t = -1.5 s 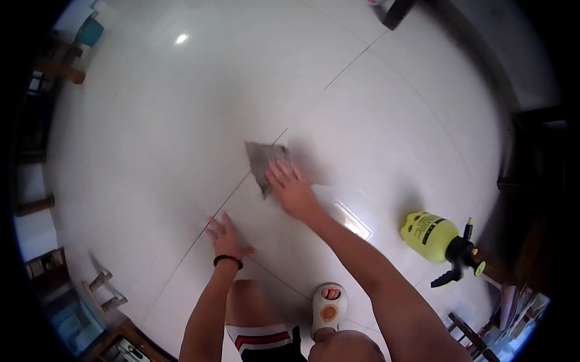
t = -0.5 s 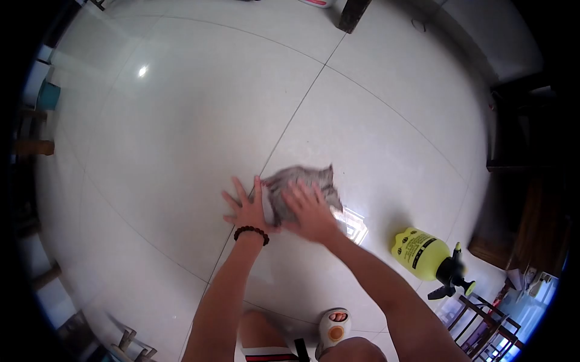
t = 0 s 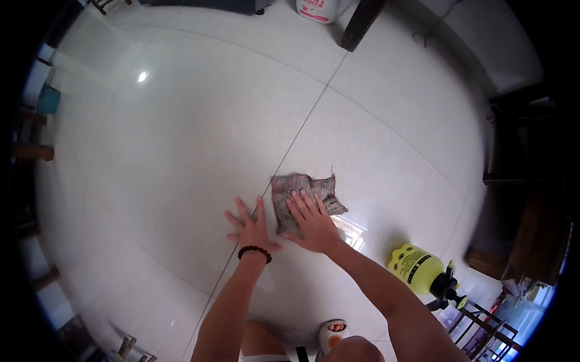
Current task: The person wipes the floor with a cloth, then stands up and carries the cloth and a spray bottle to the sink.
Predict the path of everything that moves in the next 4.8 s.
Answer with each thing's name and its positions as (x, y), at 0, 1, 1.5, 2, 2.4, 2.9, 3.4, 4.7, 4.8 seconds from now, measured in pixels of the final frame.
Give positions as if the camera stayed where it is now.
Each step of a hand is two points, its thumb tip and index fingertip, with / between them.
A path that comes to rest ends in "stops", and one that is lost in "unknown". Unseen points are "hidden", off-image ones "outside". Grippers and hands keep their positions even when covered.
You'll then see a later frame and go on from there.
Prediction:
gray-brown cleaning cloth: (305, 197) (328, 107) (387, 135) (402, 142) (313, 131) (394, 160) (430, 152) (360, 190) (324, 171)
right hand: (285, 233)/(293, 197) (296, 134)/(317, 104) (355, 134)/(382, 123) (375, 144)/(397, 134) (279, 163)/(296, 130) (374, 164)/(386, 147) (445, 163)/(441, 155) (329, 203)/(348, 185) (296, 194)/(304, 174)

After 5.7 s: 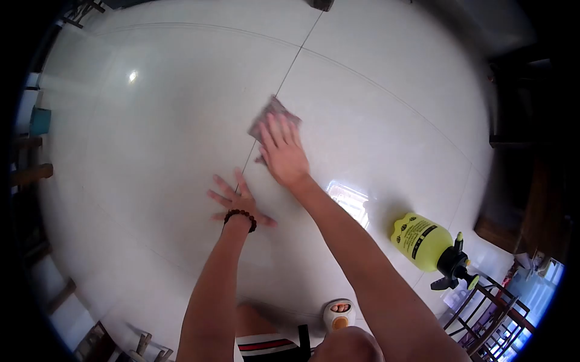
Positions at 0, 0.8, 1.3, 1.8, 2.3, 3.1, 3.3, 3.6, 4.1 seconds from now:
gray-brown cleaning cloth: (273, 123) (257, 120) (347, 78) (281, 147) (268, 221) (336, 185) (349, 163) (331, 236) (339, 249)
left hand: (276, 224)/(233, 171) (276, 224)/(234, 169) (274, 224)/(234, 170) (261, 231)/(234, 177) (228, 234)/(231, 194) (262, 230)/(232, 180) (264, 233)/(226, 184) stops
right hand: (261, 148)/(264, 123) (256, 138)/(249, 122) (338, 93)/(342, 75) (271, 184)/(274, 154) (273, 255)/(265, 229) (319, 219)/(332, 192) (326, 192)/(343, 165) (322, 262)/(331, 235) (320, 279)/(333, 253)

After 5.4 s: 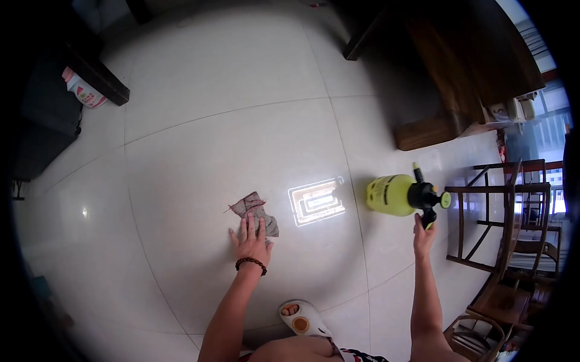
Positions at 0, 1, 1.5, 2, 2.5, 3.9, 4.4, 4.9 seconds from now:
gray-brown cleaning cloth: (255, 212) (247, 250) (245, 255) (241, 258) (281, 237) hidden (314, 116) (288, 125)
yellow-green pump spray bottle: (401, 195) (354, 249) (287, 215) (336, 225) (420, 203) stops
left hand: (270, 245)/(261, 220) (249, 267)/(246, 266) (246, 268)/(243, 268) (242, 271)/(239, 269) (283, 255)/(282, 249) (239, 203)/(234, 184) (238, 202)/(233, 185) (238, 209)/(226, 188)
right hand: (417, 215)/(419, 219) (378, 238)/(370, 257) (310, 208)/(305, 230) (369, 223)/(371, 241) (436, 216)/(434, 224) unknown

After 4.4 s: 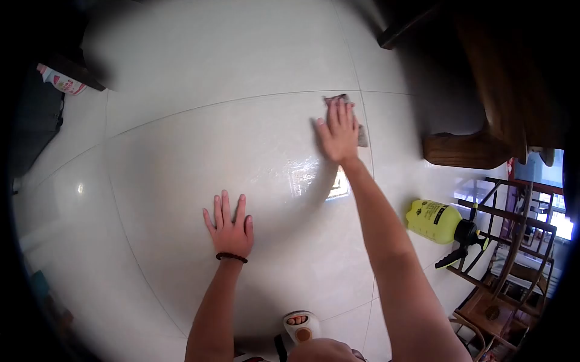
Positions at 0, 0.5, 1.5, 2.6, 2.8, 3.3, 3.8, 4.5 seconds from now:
gray-brown cleaning cloth: (346, 118) (314, 126) (148, 146) (115, 166) (190, 121) (335, 148) (130, 187) (359, 171)
left hand: (247, 218)/(241, 196) (248, 228)/(234, 203) (193, 222)/(168, 202) (174, 239)/(153, 221) (174, 239)/(151, 221) (173, 237)/(150, 221) (177, 239)/(154, 222) (173, 238)/(150, 221)
right hand: (313, 120)/(333, 98) (282, 141)/(301, 113) (132, 173)/(135, 141) (103, 193)/(108, 162) (168, 144)/(177, 113) (303, 143)/(334, 129) (111, 216)/(117, 181) (325, 170)/(355, 153)

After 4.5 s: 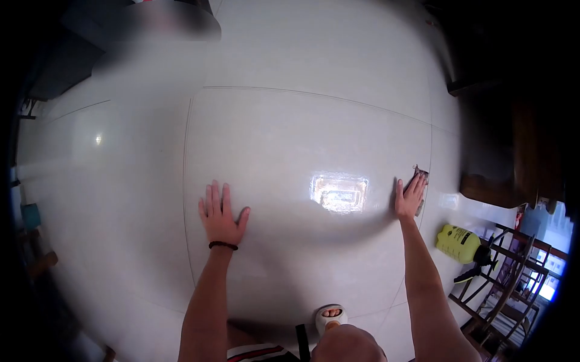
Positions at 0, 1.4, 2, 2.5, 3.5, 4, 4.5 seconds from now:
gray-brown cleaning cloth: (420, 187) (372, 211) (240, 185) (339, 167) (386, 218) (228, 218) (411, 232)
left hand: (245, 209)/(225, 185) (250, 258)/(213, 221) (246, 255)/(201, 229) unknown
right hand: (395, 180)/(418, 172) (340, 210)/(373, 197) (212, 211)/(224, 174) (303, 168)/(335, 149) (357, 217)/(387, 206) (207, 254)/(213, 216) (384, 233)/(409, 221)

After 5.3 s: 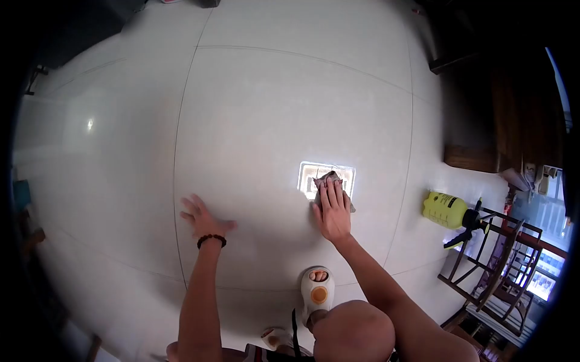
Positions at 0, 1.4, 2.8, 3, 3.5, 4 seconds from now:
gray-brown cleaning cloth: (333, 189) (296, 178) (372, 210) (392, 224) (337, 227) (195, 224)
left hand: (234, 226)/(190, 194) (233, 225)/(189, 195) (227, 243)/(195, 217) (237, 257)/(205, 232) (243, 269)/(215, 250) (227, 286)/(191, 270)
right hand: (315, 203)/(323, 182) (270, 197)/(277, 169) (347, 211)/(369, 194) (371, 218)/(392, 208) (302, 224)/(332, 207) (177, 244)/(173, 216)

